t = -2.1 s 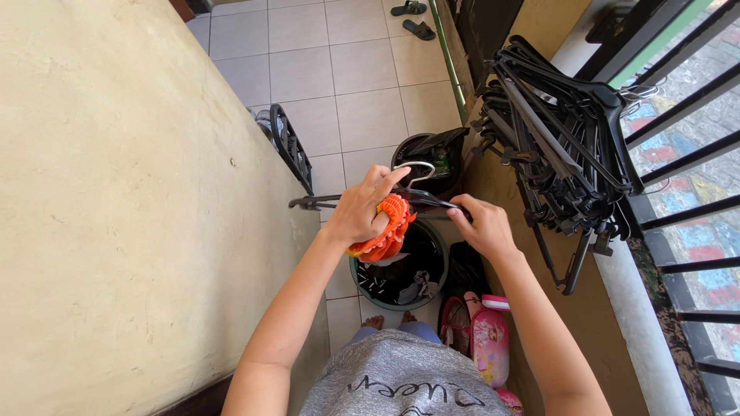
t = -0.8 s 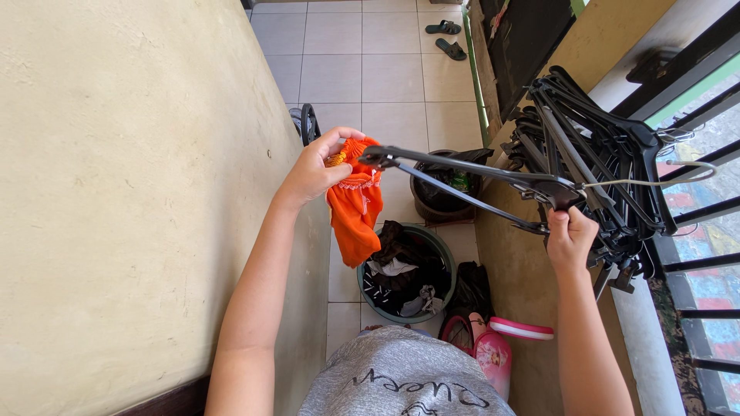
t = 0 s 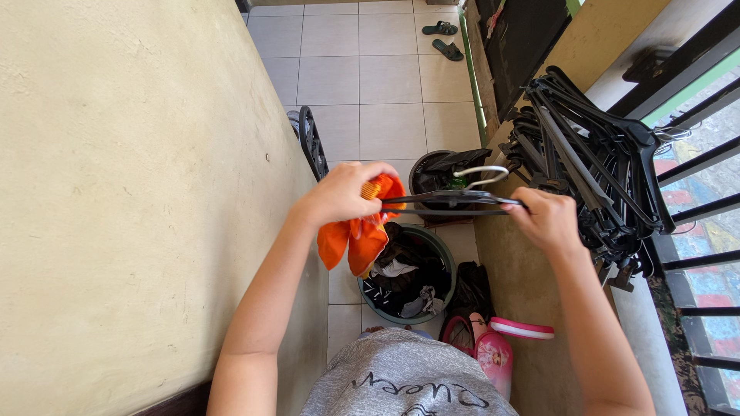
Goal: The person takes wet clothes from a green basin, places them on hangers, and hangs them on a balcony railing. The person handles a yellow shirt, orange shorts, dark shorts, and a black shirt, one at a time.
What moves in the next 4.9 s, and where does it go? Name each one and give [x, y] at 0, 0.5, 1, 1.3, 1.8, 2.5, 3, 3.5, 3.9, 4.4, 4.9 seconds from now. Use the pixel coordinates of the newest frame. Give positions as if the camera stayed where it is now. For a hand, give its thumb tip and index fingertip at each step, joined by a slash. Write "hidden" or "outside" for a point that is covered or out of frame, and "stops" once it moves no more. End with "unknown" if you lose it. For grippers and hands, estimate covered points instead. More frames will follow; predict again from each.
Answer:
orange and yellow pants: [361, 229] [379, 244] [374, 231] [376, 236] [380, 234] [391, 230] [392, 232] [393, 234] [391, 240] [404, 237] [407, 226]
black plastic hanger: [445, 201] [440, 194] [422, 165] [412, 180] [395, 190] [381, 202] [381, 209] [400, 213] [396, 216] [402, 209] [422, 188]
left hand: [377, 203]/[395, 181] [414, 204]/[424, 187] [398, 182]/[404, 163] [392, 193]/[400, 177] [375, 206]/[382, 192] [364, 214]/[369, 211] [358, 220]/[359, 213] [381, 222]/[387, 203] [381, 225]/[384, 211] [390, 219]/[388, 205] [319, 201]/[317, 208]
right hand: [506, 201]/[520, 203] [485, 195]/[501, 197] [437, 225]/[435, 198] [417, 223]/[413, 191] [451, 216]/[444, 208] [487, 208]/[479, 203] [486, 204]/[479, 203] [458, 204]/[451, 204] [431, 216]/[426, 214] [435, 212]/[438, 204] [462, 199]/[465, 195]

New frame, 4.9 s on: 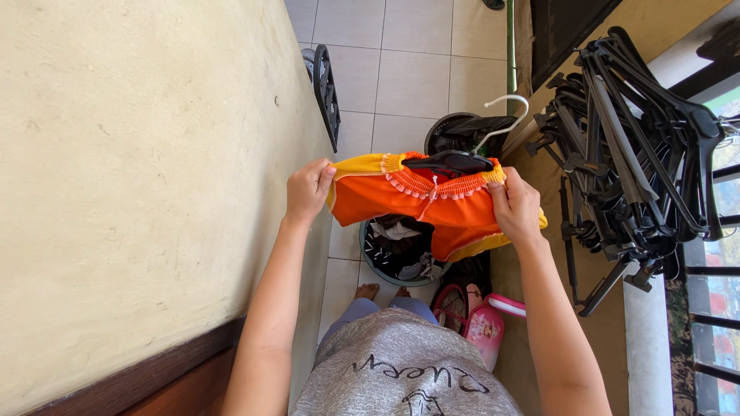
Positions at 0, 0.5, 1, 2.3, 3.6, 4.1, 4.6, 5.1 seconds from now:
orange and yellow pants: [425, 202] [431, 205] [421, 211] outside outside hidden hidden hidden
black plastic hanger: [449, 163] [444, 172] [438, 183] outside hidden hidden hidden hidden
left hand: [334, 163]/[331, 170] [397, 179]/[384, 167] [417, 180]/[404, 166] outside outside unknown
right hand: [492, 180]/[495, 176] [479, 190]/[483, 186] [492, 227]/[495, 215] outside outside unknown

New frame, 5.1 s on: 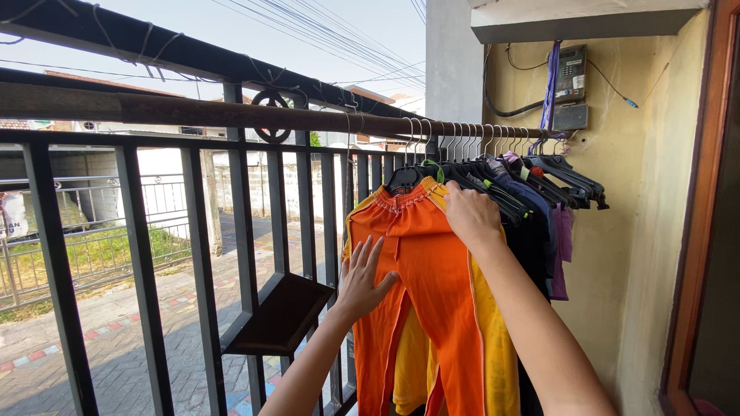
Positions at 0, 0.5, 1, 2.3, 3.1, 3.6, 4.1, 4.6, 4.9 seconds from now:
orange and yellow pants: [425, 283] [430, 312] [430, 312] [430, 312] hidden hidden hidden hidden hidden
black plastic hanger: [407, 178] [402, 200] [402, 200] hidden hidden hidden hidden hidden hidden
left hand: [396, 275]/[380, 240] [379, 292]/[364, 259] [359, 366]/[341, 328] outside unknown
right hand: [447, 195]/[453, 193] [411, 259]/[408, 234] [379, 347]/[372, 316] outside unknown

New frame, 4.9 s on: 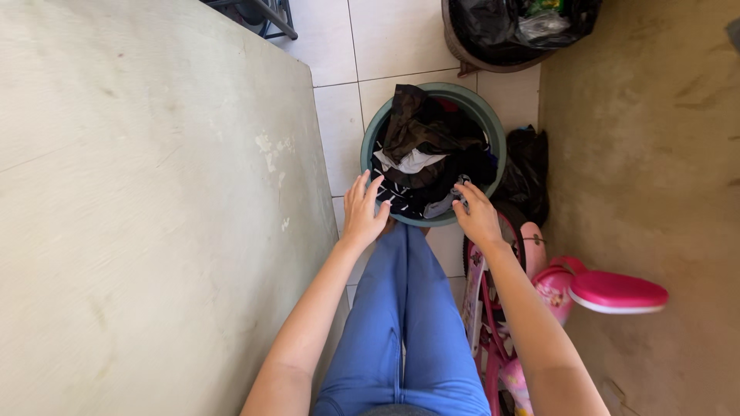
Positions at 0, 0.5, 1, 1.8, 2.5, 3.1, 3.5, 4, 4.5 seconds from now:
dark camouflage shorts: [416, 121] [416, 121] [406, 143] [427, 163] [460, 273] outside outside outside outside
left hand: [387, 202]/[380, 175] [386, 185]/[381, 165] [387, 184]/[383, 165] [407, 211]/[404, 184] [479, 328]/[458, 267] outside outside [365, 276]/[339, 258] [278, 228]/[264, 187]
right hand: [456, 202]/[457, 184] [420, 178]/[427, 154] [415, 174]/[421, 162] [439, 192]/[450, 185] [467, 285]/[505, 241] outside unknown

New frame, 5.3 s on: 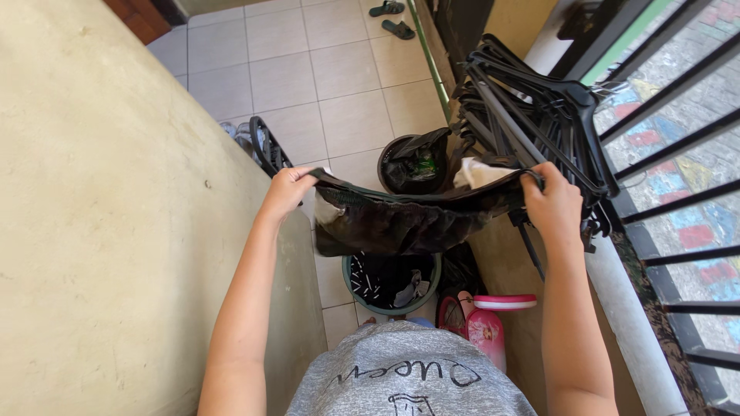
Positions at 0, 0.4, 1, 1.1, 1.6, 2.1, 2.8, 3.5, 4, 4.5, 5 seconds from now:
dark camouflage shorts: [410, 217] [398, 232] [416, 217] [429, 211] [475, 219] [444, 201] [475, 208] [465, 193] [478, 210] [468, 202] [469, 206]
bunch of black hangers: [532, 133] [532, 133] [532, 133] [535, 126] [528, 98] [519, 98] [526, 99] [542, 103] [525, 102] stops
left hand: [317, 175]/[324, 174] [387, 146]/[387, 151] [454, 170]/[461, 160] [464, 167]/[475, 148] [492, 146]/[504, 131] [492, 143]/[498, 127] [497, 123]/[505, 114] [511, 123]/[523, 121] [515, 119]/[515, 109] [521, 122]/[525, 135] [525, 125]/[524, 132]
right hand: [525, 173]/[532, 175] [497, 208]/[505, 199] [593, 146]/[591, 151] [602, 137]/[584, 146] [566, 154]/[548, 139] [537, 168]/[538, 152] [534, 163]/[531, 148] [513, 151]/[516, 154] [542, 157]/[530, 157] [538, 159]/[531, 151] [534, 163]/[526, 160]

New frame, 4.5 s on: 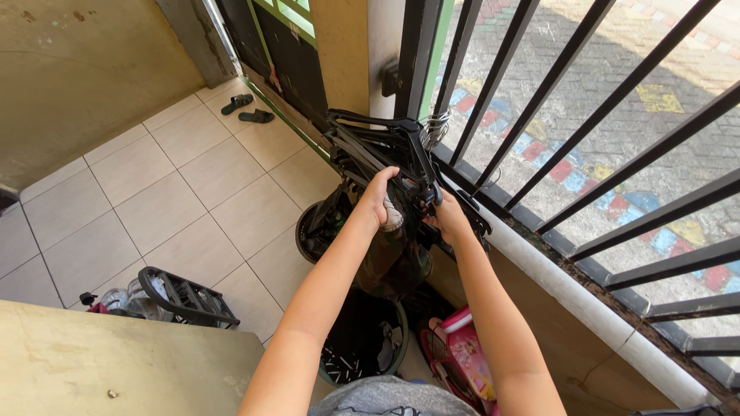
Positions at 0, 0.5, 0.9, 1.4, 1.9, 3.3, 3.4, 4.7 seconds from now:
dark camouflage shorts: [393, 254] [397, 255] [404, 247] [408, 253] [419, 245] [404, 253] [403, 258] [387, 247]
bunch of black hangers: [387, 156] [388, 153] [392, 146] [398, 146] [401, 129] [401, 151] [402, 156] [386, 148]
black clip hanger: hidden hidden hidden hidden hidden [452, 124] [454, 124] [431, 187]
left hand: [398, 167]/[407, 176] [403, 165]/[405, 171] [401, 163]/[404, 162] [405, 155]/[408, 154] [405, 146]/[407, 146] [402, 170]/[405, 181] [404, 173]/[406, 183] [374, 156]/[379, 155]
right hand: [428, 191]/[419, 186] [427, 194]/[420, 194] [435, 187]/[426, 190] [442, 187]/[432, 179] [455, 182]/[455, 163] [469, 179]/[471, 160] [467, 177]/[469, 159] [444, 201]/[444, 180]

